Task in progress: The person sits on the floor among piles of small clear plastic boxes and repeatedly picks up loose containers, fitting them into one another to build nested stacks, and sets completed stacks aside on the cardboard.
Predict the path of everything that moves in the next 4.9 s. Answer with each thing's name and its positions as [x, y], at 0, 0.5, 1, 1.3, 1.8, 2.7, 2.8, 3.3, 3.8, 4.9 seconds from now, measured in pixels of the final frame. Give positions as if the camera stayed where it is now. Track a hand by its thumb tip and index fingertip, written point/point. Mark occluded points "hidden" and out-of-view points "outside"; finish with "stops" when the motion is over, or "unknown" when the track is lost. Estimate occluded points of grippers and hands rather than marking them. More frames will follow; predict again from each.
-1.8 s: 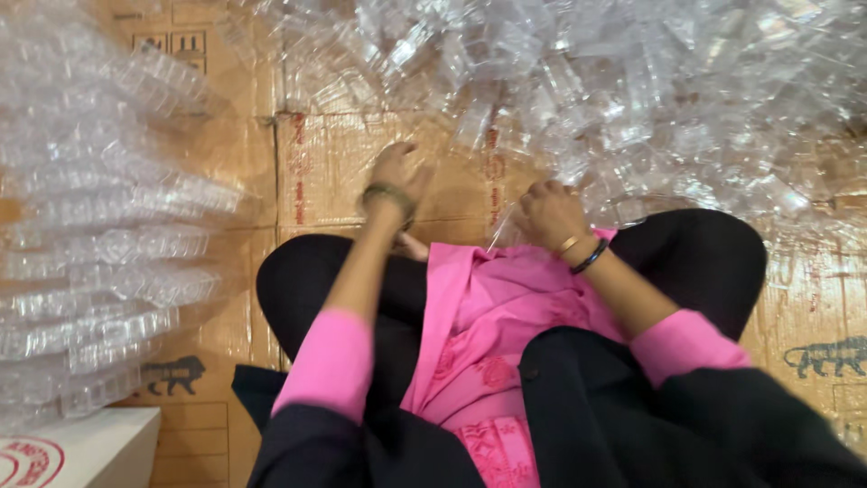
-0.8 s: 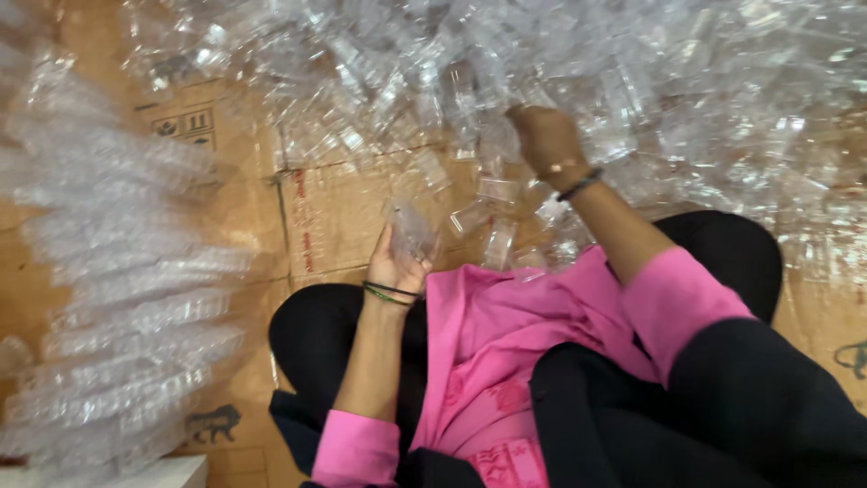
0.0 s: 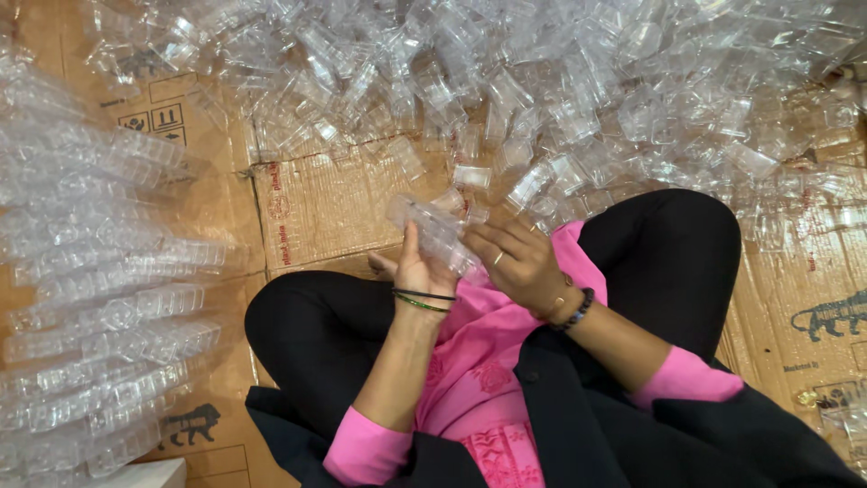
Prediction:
stack of clear plastic boxes: [433, 233] [441, 251] [454, 281] [401, 256] [415, 252] [321, 192] [325, 199] [372, 214] [415, 175] [502, 170]
small clear plastic box: [467, 244] [442, 197] [465, 171] [480, 167] [478, 198] hidden hidden hidden hidden hidden
left hand: [403, 224]/[435, 211] [405, 234]/[454, 236] [425, 249]/[466, 254] [371, 234]/[423, 226] [377, 222]/[449, 208] [281, 172]/[315, 166] [285, 180]/[324, 170] [334, 210]/[346, 194] [287, 200]/[330, 158] [341, 174]/[310, 172]
right hand: [480, 254]/[461, 236] [476, 203]/[459, 174] [483, 170]/[467, 141] [505, 173]/[496, 130] [497, 209]/[491, 168] [466, 142]/[486, 107] [456, 169]/[465, 135] [422, 243]/[434, 216] [459, 222]/[454, 172] [541, 219]/[536, 171]

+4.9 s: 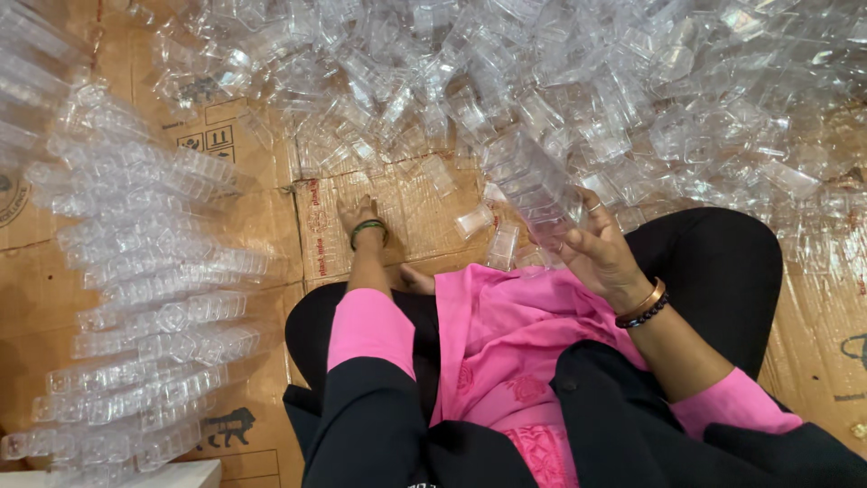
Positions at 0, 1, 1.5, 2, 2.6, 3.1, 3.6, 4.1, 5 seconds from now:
stack of clear plastic boxes: [534, 187] [538, 183] [546, 182] [541, 192] [500, 256] [501, 261] stops
left hand: [374, 190]/[345, 188] [321, 174]/[328, 183] [261, 187]/[334, 146] [370, 192]/[360, 171] [440, 234]/[454, 231] [470, 302]/[460, 253] [482, 301]/[458, 240] [438, 265]/[468, 255] [477, 308]/[465, 252]
right hand: [574, 236]/[569, 188] [577, 234]/[571, 190] [586, 231]/[578, 186] [581, 235]/[573, 190] [530, 289]/[528, 229] [531, 286]/[548, 198] [535, 285]/[548, 206] [542, 282]/[554, 200] [543, 277]/[561, 198]

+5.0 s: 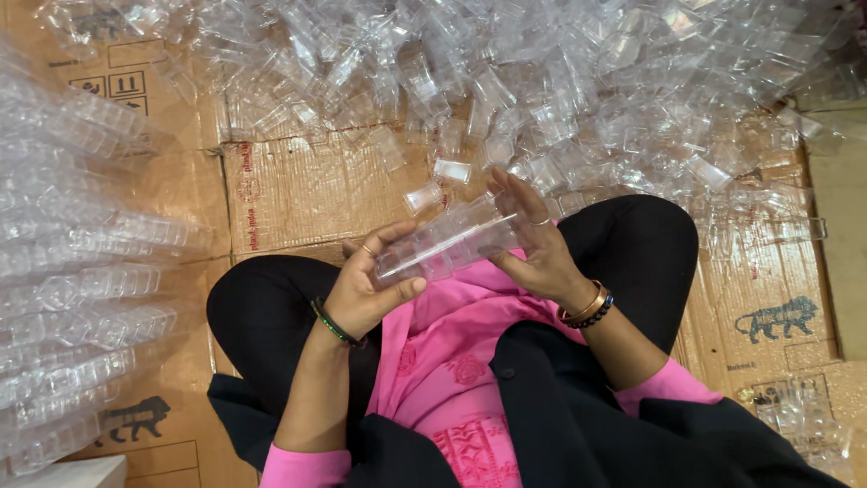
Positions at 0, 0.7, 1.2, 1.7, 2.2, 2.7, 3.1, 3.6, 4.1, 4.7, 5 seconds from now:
stack of clear plastic boxes: [447, 241] [400, 260] [141, 385] [133, 352] [113, 329] hidden hidden hidden hidden hidden hidden
stack of clear plastic boxes: hidden hidden hidden hidden hidden [416, 239] [359, 218] [414, 237] [392, 245] [439, 267] [396, 203]
small clear plastic box: [387, 148] hidden hidden [386, 144] [358, 183] hidden hidden hidden hidden hidden hidden
left hand: [421, 285]/[411, 228] [450, 283]/[421, 207] [211, 346]/[202, 356] [203, 327]/[161, 354] [360, 200]/[328, 168] [427, 235]/[403, 189] [348, 196]/[347, 182] [409, 219]/[412, 190] [370, 204]/[412, 207] [417, 209]/[467, 234] [354, 173]/[392, 146]
right hand: [487, 256]/[509, 177] [454, 264]/[448, 199] [420, 236]/[416, 193] [418, 166]/[405, 147] [380, 195]/[374, 187] [433, 201]/[424, 202] [453, 231]/[452, 200] [444, 199]/[436, 175] [447, 173]/[439, 155] [441, 201]/[438, 196] [467, 145]/[448, 138]

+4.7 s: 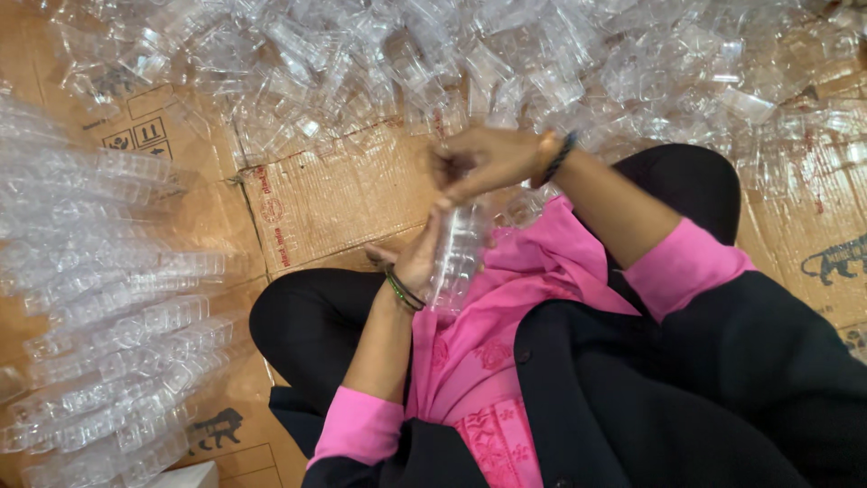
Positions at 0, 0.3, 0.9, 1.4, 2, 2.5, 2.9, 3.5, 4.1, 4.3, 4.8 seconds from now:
stack of clear plastic boxes: [458, 258] [404, 202] [409, 136] [431, 156] [439, 181] [440, 218] [439, 223] [460, 186] [486, 186] [530, 153] [516, 185]
left hand: [425, 204]/[481, 219] [357, 181]/[389, 146] [331, 143]/[336, 104] [374, 151]/[374, 109] [438, 203]/[438, 170] [432, 210]/[409, 167] [400, 191]/[380, 167] [455, 242]/[448, 209] [467, 254]/[430, 201] [452, 258]/[413, 204] [484, 291]/[436, 223]
right hand: [444, 194]/[443, 187] [464, 131]/[445, 125] [471, 194]/[452, 162] [496, 194]/[459, 184] [493, 186]/[478, 167] [524, 149]/[533, 101] [467, 249]/[457, 199] [485, 213]/[494, 123] [493, 198]/[522, 123] [549, 153]/[580, 81] [555, 192]/[563, 109]

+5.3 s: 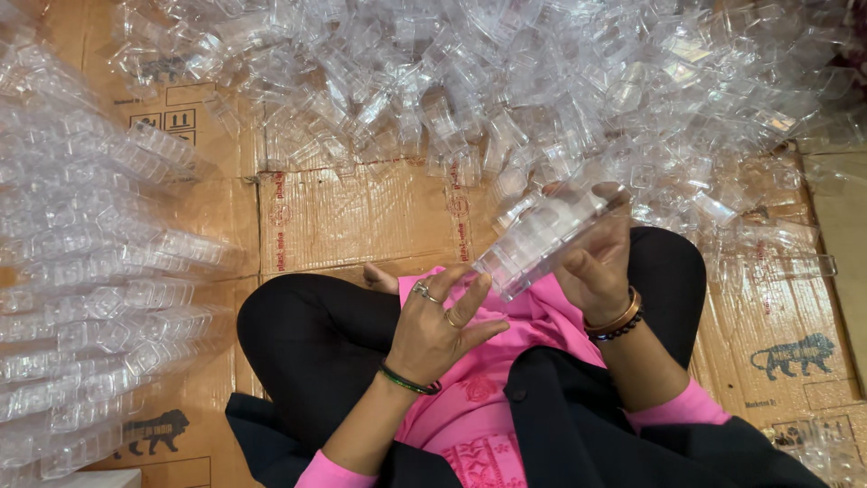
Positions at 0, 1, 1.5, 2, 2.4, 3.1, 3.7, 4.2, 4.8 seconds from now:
stack of clear plastic boxes: [542, 240] [450, 277] [441, 283] [472, 369] [449, 355] [415, 303] [417, 223] [397, 206] [449, 201]
left hand: [505, 328]/[489, 274] [428, 253]/[463, 262] [412, 242]/[432, 253] [484, 321]/[490, 307] [434, 306]/[448, 289] [390, 243]/[439, 257] [372, 188]/[382, 165] [371, 186]/[369, 160] [432, 191]/[389, 139]
right hand: [571, 261]/[595, 189] [595, 211]/[596, 142] [455, 321]/[470, 253] [588, 255]/[590, 242] [746, 448]/[786, 450] [478, 208]/[474, 200] [452, 243]/[462, 191] [515, 222]/[522, 190] [449, 127]/[477, 124]

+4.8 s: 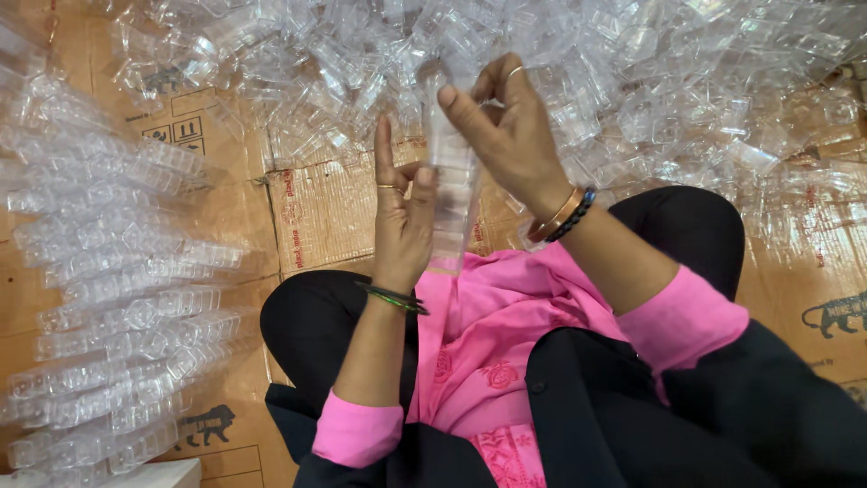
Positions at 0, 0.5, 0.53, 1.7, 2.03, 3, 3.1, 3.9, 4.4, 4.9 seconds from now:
stack of clear plastic boxes: [450, 183] [377, 168] [371, 164] [385, 178] [424, 191] [330, 152] [326, 151] [373, 170] [441, 239] [406, 273]
small clear plastic box: hidden [433, 249] [435, 255] [524, 81] [407, 98] [448, 263] [446, 267] [484, 205] [462, 162] hidden
left hand: [430, 175]/[381, 124] [339, 150]/[310, 116] [325, 151]/[305, 118] [355, 174]/[320, 126] [437, 192]/[361, 122] [278, 157]/[270, 113] [268, 155]/[315, 118] [351, 167]/[340, 136] [448, 244]/[386, 168] [374, 256]/[373, 212]
right hand: [438, 105]/[471, 97] [439, 261]/[440, 185] [445, 269]/[444, 195] [509, 104]/[510, 75] [400, 111]/[424, 103] [463, 266]/[456, 207] [465, 270]/[457, 211] [496, 204]/[510, 160] [469, 141]/[466, 143] [412, 219]/[404, 215]

